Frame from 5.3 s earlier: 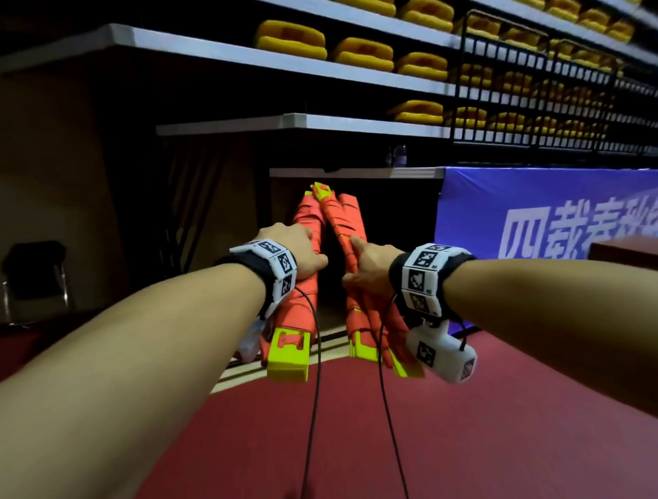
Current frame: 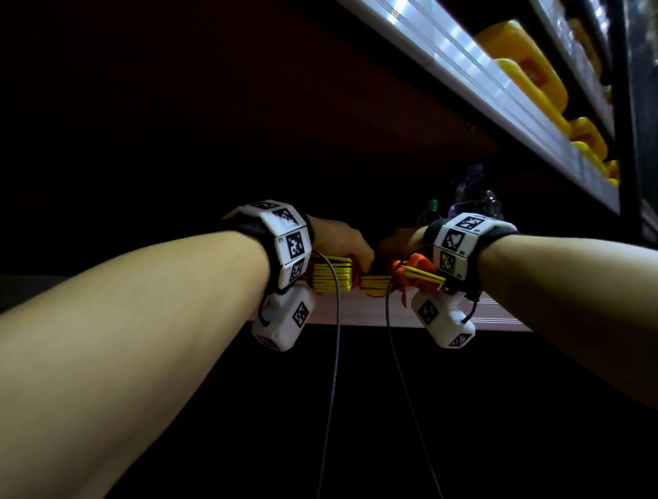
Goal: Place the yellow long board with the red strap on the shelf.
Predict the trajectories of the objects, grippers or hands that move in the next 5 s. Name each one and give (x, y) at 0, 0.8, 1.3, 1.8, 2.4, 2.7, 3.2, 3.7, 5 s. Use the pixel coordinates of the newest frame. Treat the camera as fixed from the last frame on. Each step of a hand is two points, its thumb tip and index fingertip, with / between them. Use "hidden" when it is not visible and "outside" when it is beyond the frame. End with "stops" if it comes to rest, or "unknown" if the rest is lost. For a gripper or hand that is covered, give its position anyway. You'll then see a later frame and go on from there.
bunch of yellow long boards wrapped in red straps: hidden hidden (408, 280) (406, 282) (401, 279) (406, 275) (410, 279) (405, 277) (388, 268)
left hand: (368, 277)/(360, 276) (365, 287)/(355, 274) (378, 287)/(366, 269) (365, 289)/(364, 263) (370, 284)/(370, 272) (381, 283)/(383, 264) (382, 276)/(387, 263) (405, 277)/(393, 267) (394, 276)/(390, 261)

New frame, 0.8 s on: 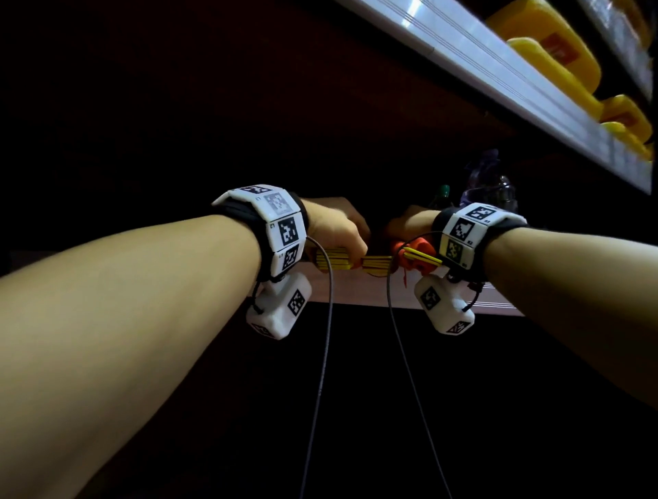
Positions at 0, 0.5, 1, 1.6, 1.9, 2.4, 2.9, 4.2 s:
yellow long boards wrapped in red strap: (333, 258) (339, 264) (347, 255) hidden hidden hidden hidden hidden
bunch of yellow long boards wrapped in red straps: hidden (405, 263) (402, 265) (398, 262) (404, 258) (409, 263) (404, 261) (392, 253)
left hand: (362, 268)/(357, 256) (372, 268)/(366, 252) (363, 271)/(365, 247) (370, 267)/(371, 255) (381, 266)/(385, 248) (384, 259)/(390, 248) (405, 261)/(396, 251) (396, 260)/(394, 245)

